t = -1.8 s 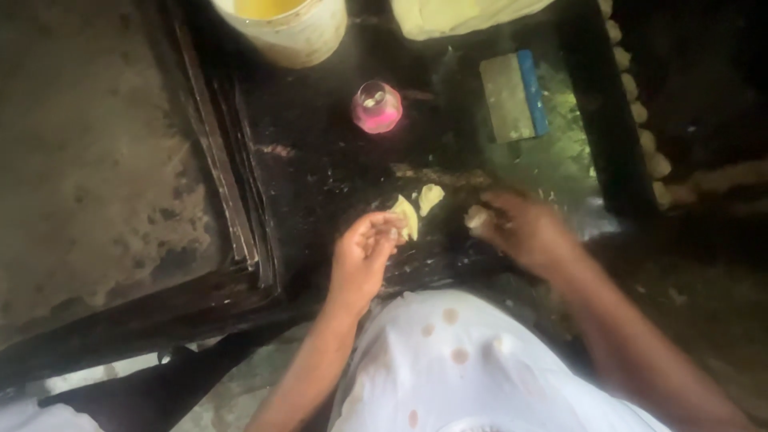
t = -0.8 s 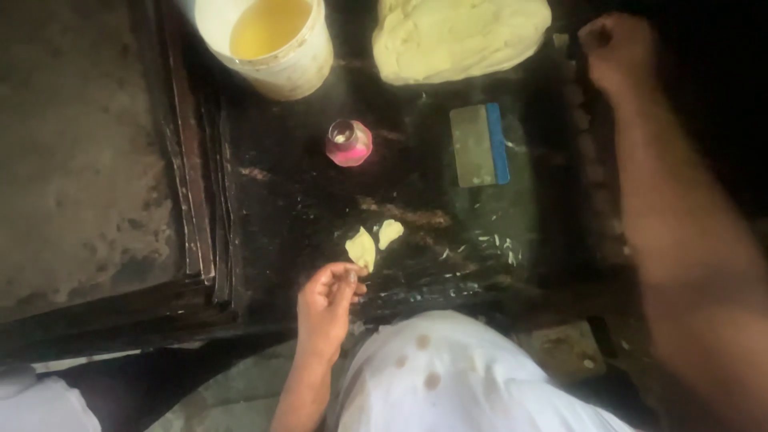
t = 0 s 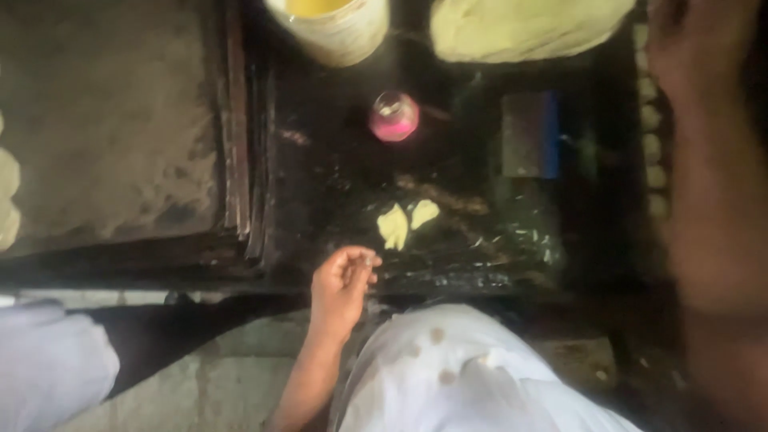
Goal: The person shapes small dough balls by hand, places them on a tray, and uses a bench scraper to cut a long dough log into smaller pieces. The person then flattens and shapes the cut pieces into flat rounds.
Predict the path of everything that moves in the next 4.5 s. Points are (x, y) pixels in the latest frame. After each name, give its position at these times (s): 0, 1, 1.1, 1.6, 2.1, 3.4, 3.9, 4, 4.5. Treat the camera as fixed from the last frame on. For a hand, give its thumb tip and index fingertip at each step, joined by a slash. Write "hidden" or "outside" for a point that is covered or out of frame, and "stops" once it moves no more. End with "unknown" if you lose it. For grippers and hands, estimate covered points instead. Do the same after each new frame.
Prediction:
larger dough scrap: (392, 227) (392, 227) (392, 227) (394, 232) (381, 254) (422, 257) (406, 247) (404, 247) (400, 251)
left hand: (368, 258)/(373, 256) (336, 273)/(339, 269) (333, 272)/(337, 269) (332, 276)/(335, 273) (368, 278)/(357, 232) (425, 265)/(418, 261) (413, 258)/(427, 246) (405, 256)/(422, 242) (403, 252)/(410, 247)
right hand: (632, 55)/(624, 51) (405, 242)/(402, 240) (395, 211)/(398, 223) (409, 233)/(404, 222) (393, 251)/(393, 241) (437, 254)/(437, 249) (414, 282)/(416, 262) (418, 282)/(412, 255) (406, 245)/(398, 226)

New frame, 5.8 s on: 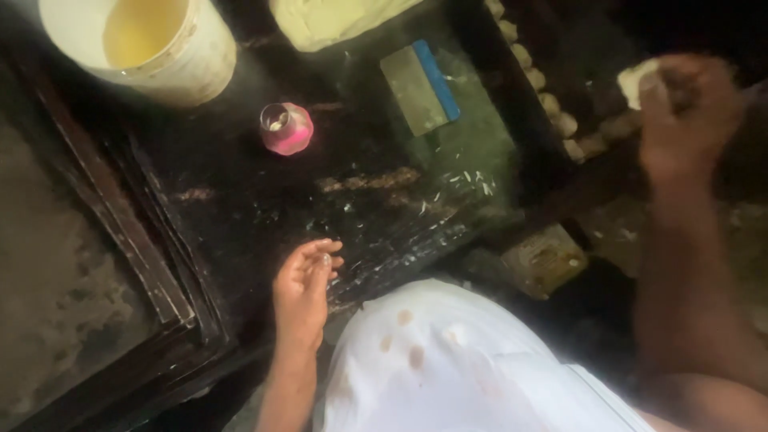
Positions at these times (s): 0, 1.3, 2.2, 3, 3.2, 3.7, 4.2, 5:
bench scraper with blue handle: (420, 88) (420, 88) hidden (373, 219) (368, 231) (304, 234) (331, 187) (331, 260)
left hand: (326, 258)/(328, 243) (337, 259)/(334, 246) (319, 291)/(313, 272) (277, 307)/(272, 286) (246, 325)/(241, 304) (176, 360)/(165, 339) (156, 376)/(150, 358) (213, 356)/(207, 305)
right hand: (632, 95)/(632, 81) (537, 102)/(545, 68) (428, 17)/(430, 6) (400, 236)/(401, 225) (395, 243)/(401, 236) (339, 252)/(329, 244) (342, 175)/(345, 165) (319, 261)/(321, 249)

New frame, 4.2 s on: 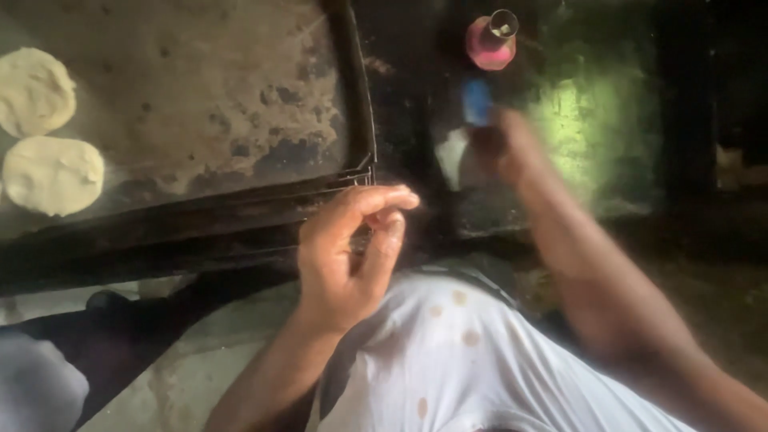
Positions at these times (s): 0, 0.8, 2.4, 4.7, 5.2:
bench scraper with blue handle: (466, 132) (490, 197) hidden (414, 165) (428, 155)
left hand: (393, 219)/(403, 197) (472, 224)/(468, 172) (600, 181)/(605, 170) (403, 161)/(397, 155) (415, 152)/(410, 144)
right hand: (491, 125)/(492, 118) (494, 191)/(486, 181) outside unknown

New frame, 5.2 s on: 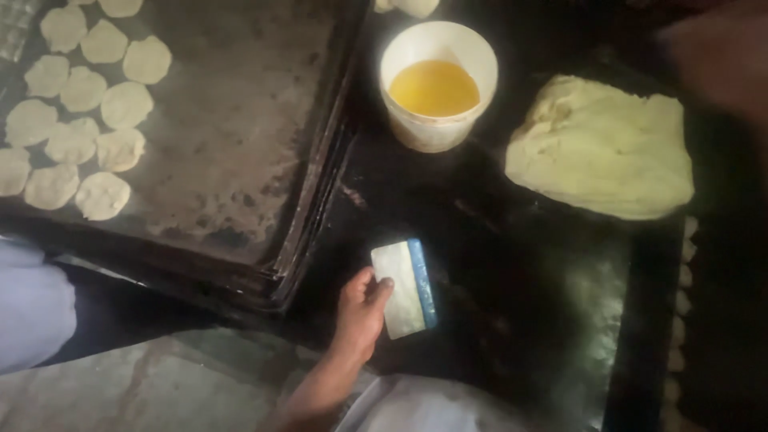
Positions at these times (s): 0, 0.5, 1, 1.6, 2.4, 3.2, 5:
bench scraper with blue handle: (404, 288) (388, 289) (375, 283) (404, 277) (396, 277) (414, 322) hidden
large yellow dough slab: (602, 148) (602, 148) (602, 148) (602, 148) (637, 120) (512, 323) (512, 323)
dark tray lined with dough balls: (726, 336) (726, 336) (726, 336) (726, 336) hidden outside outside
left hand: (390, 282)/(393, 273) (375, 290)/(376, 289) (364, 281)/(360, 284) (386, 271)/(390, 267) (384, 270)/(386, 271) (396, 304)/(404, 302) (446, 333)/(448, 305)
right hand: (626, 59)/(618, 51) (451, 81)/(458, 84) (532, 270)/(572, 234) (450, 338)/(448, 315) (641, 128)/(707, 87) (626, 415)/(620, 391) unknown

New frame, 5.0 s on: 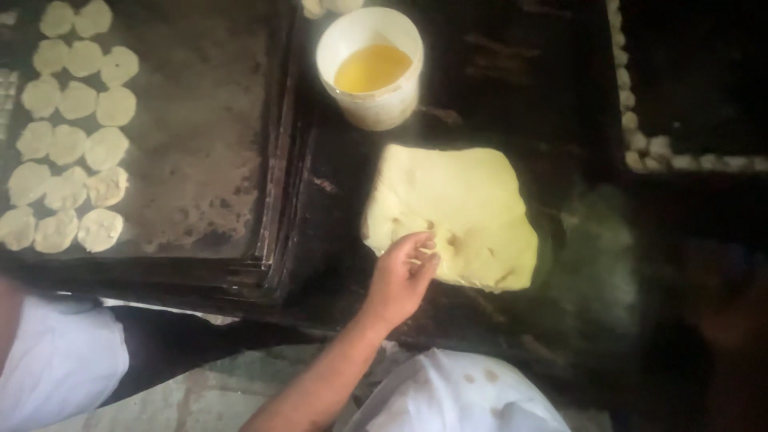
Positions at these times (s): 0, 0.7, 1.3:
large yellow dough slab: (450, 216) (421, 175) (453, 180)
left hand: (439, 257)/(434, 235) (386, 253)/(389, 238) (383, 237)/(384, 223)

